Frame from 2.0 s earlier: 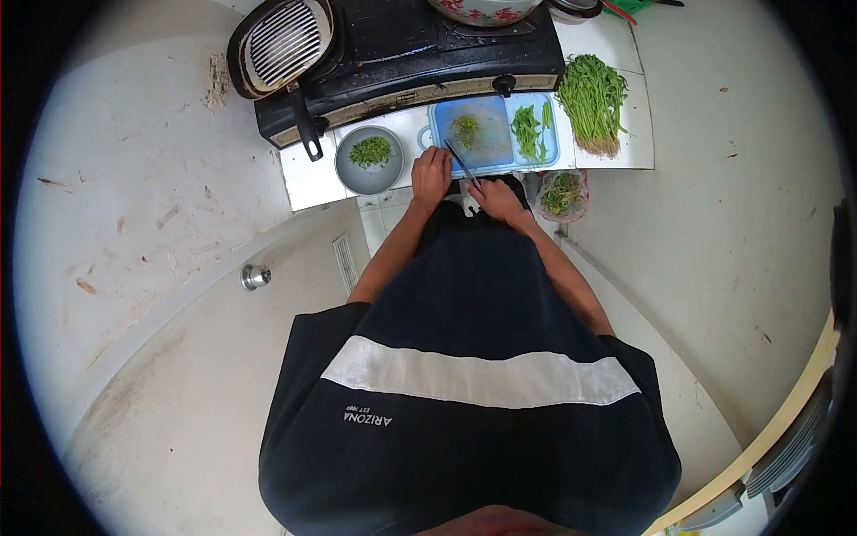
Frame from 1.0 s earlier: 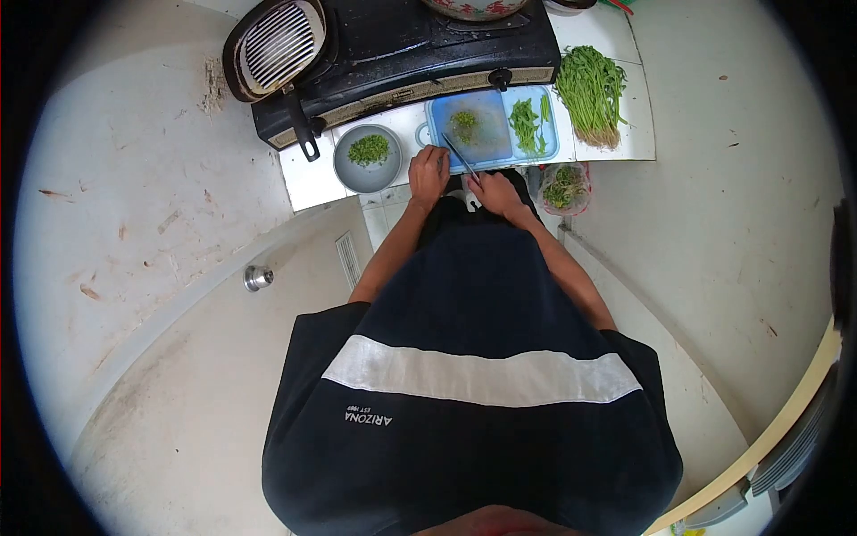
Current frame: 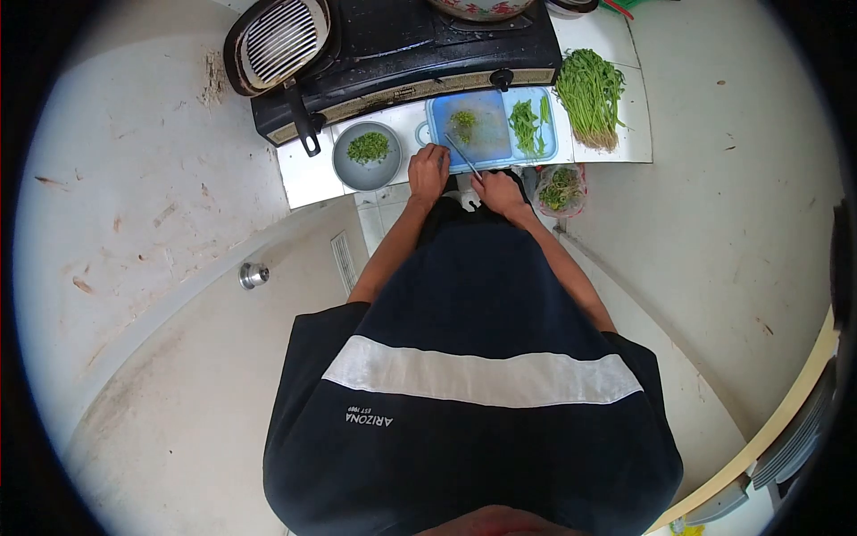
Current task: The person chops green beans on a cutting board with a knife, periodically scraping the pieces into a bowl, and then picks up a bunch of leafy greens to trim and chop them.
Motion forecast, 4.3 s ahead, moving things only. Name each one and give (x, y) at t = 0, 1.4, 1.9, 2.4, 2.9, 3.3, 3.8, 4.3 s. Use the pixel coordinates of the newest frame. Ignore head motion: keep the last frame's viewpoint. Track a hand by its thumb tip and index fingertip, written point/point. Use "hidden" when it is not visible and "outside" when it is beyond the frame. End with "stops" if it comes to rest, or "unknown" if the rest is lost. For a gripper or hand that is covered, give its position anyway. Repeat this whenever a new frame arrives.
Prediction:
kitchen knife with red handle: (467, 161) (485, 142) (504, 150) (497, 166) (485, 130) (490, 152) (493, 148) (560, 155)
left hand: (447, 155)/(447, 152) (468, 158)/(478, 134) (456, 143)/(471, 123) (449, 146)/(450, 124) (444, 152)/(442, 131) (463, 155)/(466, 132) (463, 146)/(466, 126) (530, 119)/(533, 111)
right hand: (471, 178)/(484, 185) (490, 157)/(504, 155) (514, 167)/(532, 170) (512, 176)/(521, 167) (500, 139)/(508, 135) (501, 163)/(510, 157) (501, 158)/(509, 157) (563, 173)/(563, 181)

